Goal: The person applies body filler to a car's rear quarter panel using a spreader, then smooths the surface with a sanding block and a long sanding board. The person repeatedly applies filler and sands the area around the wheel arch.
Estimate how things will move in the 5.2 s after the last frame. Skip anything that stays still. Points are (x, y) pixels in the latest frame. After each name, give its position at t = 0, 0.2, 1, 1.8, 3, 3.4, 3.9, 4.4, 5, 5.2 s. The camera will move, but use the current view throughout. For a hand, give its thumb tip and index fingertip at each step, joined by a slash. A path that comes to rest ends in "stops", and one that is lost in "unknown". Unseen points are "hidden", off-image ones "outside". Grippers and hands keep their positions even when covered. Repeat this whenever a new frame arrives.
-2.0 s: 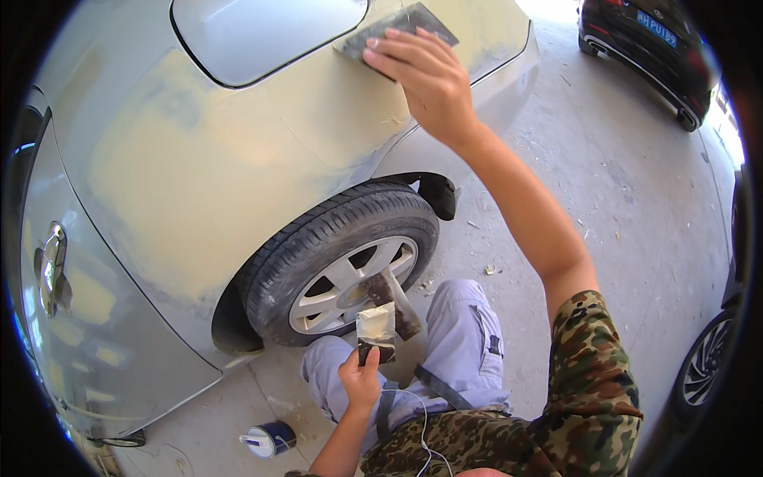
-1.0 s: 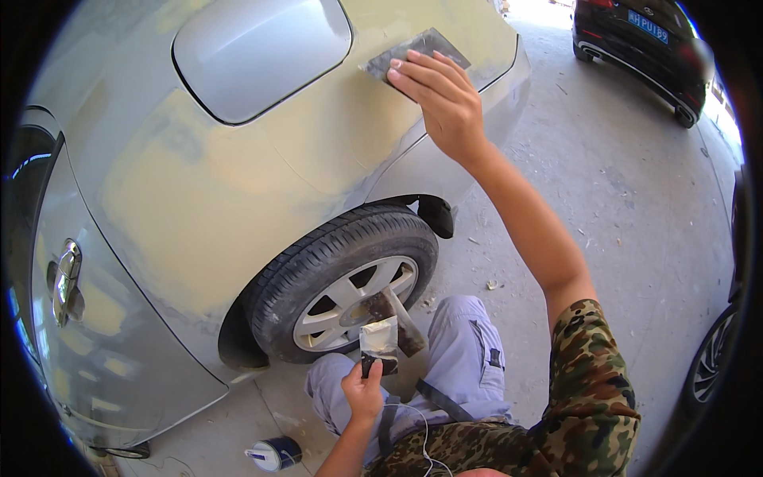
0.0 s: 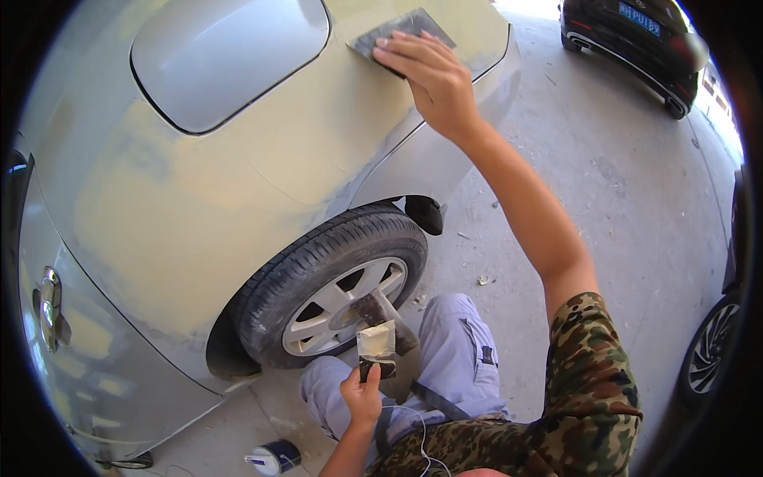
wide grey filler spreader: (402, 39) (413, 98) (356, 299) (311, 342) (262, 457) (269, 463) stops
small putty knife loaded with filler: (377, 349) (378, 348) (362, 342) (323, 384) (262, 468) (256, 466) (256, 466) (256, 466) (256, 466) hidden
long rusty metal smoothing board: (392, 320) (392, 320) (392, 320) (392, 320) (392, 320) (392, 320) (392, 320) (398, 312) (446, 269) (433, 235)
left hand: (375, 365)/(377, 363) (377, 366)/(378, 362) (367, 361)/(367, 350) (338, 390)/(343, 381) (278, 468)/(278, 468) outside outside/(283, 474) (333, 399)/(328, 399) (400, 315)/(405, 288) (401, 278)/(412, 244)
right hand: (405, 64)/(378, 52) (416, 123)/(394, 116) (409, 293)/(386, 256) (365, 314)/(346, 298) (274, 436)/(273, 434) (285, 449)/(285, 448) (310, 401)/(317, 399) (398, 331)/(398, 331) (467, 264)/(467, 260) (461, 235)/(443, 223)

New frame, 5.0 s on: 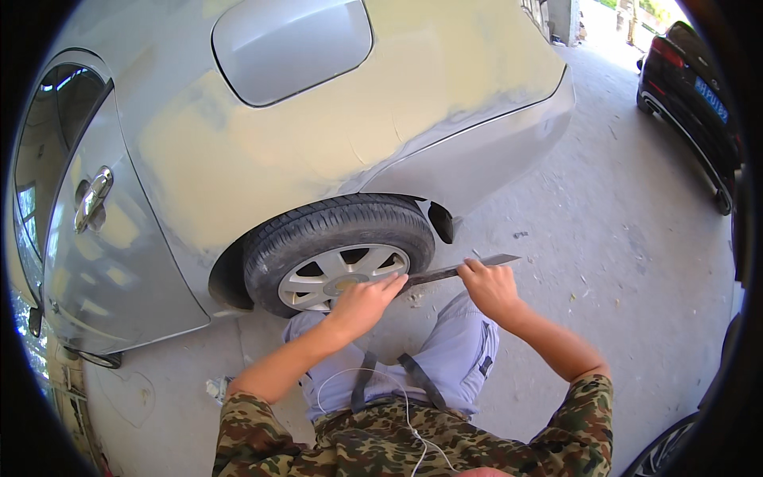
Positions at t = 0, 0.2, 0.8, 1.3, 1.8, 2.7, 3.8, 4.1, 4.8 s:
long rusty metal smoothing board: (439, 274) (429, 236) (370, 87) (361, 85) (365, 122) (396, 167) (367, 86) (367, 104) (392, 159)
left hand: (384, 299)/(398, 277) (389, 264)/(409, 238) (302, 154)/(347, 110) (298, 149)/(341, 107) (317, 178)/(348, 145) (348, 223)/(372, 197) (305, 146)/(342, 111) (310, 162)/(340, 131) (344, 211)/(369, 186)
right hand: (463, 278)/(463, 274) (458, 246)/(445, 229) (428, 84)/(400, 65) (424, 71)/(389, 58) (424, 114)/(394, 100) (440, 166)/(417, 155) (417, 74)/(390, 63) (414, 98)/(390, 87) (429, 161)/(411, 152)

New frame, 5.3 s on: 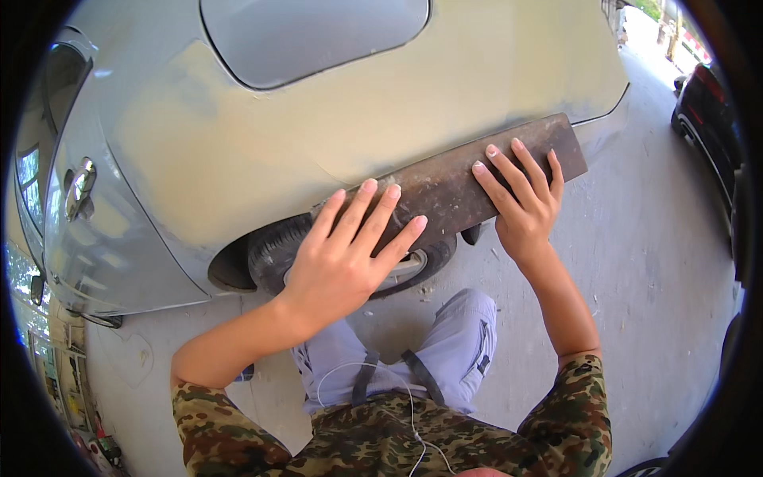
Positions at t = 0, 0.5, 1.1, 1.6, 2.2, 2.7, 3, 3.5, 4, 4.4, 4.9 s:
wide grey filler spreader: (223, 366) (223, 366) (223, 366) (223, 366) (223, 366) (223, 366) (223, 366) (250, 360) (246, 355) (231, 344) (324, 381)
long rusty metal smoothing board: (447, 192) (415, 87) (419, 150) (435, 176) (463, 197) (133, 359) (164, 419) (192, 424) (183, 401) (189, 378) (202, 384)
left hand: (376, 243)/(416, 216) (316, 163)/(364, 121) (354, 204)/(376, 178) (375, 224)/(401, 200) (408, 248)/(436, 210) (190, 383)/(182, 374) (175, 414)/(166, 409) (204, 414)/(197, 411) (196, 393)/(190, 390) (203, 383)/(195, 372) (225, 390)/(215, 372)
right hand: (496, 182)/(475, 166) (471, 78)/(436, 56) (456, 148)/(441, 131) (471, 171)/(455, 158) (503, 191)/(480, 176) (302, 411)/(287, 411) (259, 362)/(264, 351) (259, 357)/(269, 354) (258, 353)/(262, 350) (248, 338)/(246, 338) (342, 371)/(338, 369)

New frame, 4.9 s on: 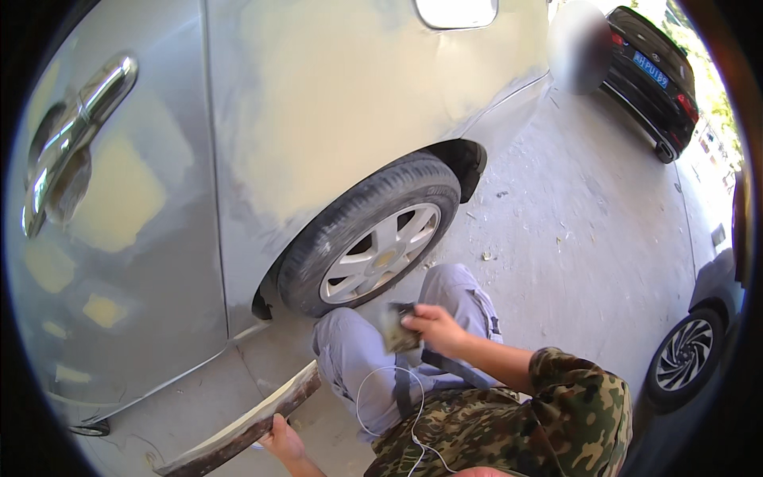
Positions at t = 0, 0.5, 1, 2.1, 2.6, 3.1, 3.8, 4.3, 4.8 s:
wide grey filler spreader: (401, 327) (525, 86) (463, 39) (450, 118) (455, 159) (425, 221) (469, 137) (463, 116) (458, 226)
long rusty metal smoothing board: (248, 427) (252, 418) (259, 418) (266, 399) (279, 370) (314, 315) (296, 330) (299, 340) (310, 314)
left hand: (278, 419)/(255, 405) (292, 402)/(262, 388) (303, 399)/(275, 385) (312, 390)/(276, 374) (317, 375)/(280, 349) (345, 324)/(331, 301) (322, 336)/(296, 310) (331, 345)/(304, 318) (354, 324)/(338, 296)
right hand: (403, 320)/(397, 321) (486, 119)/(474, 98) (425, 66)/(415, 43) (423, 152)/(416, 144) (448, 192)/(436, 182) (438, 249)/(419, 231) (453, 166)/(445, 154) (434, 141)/(428, 130) (468, 251)/(464, 239)

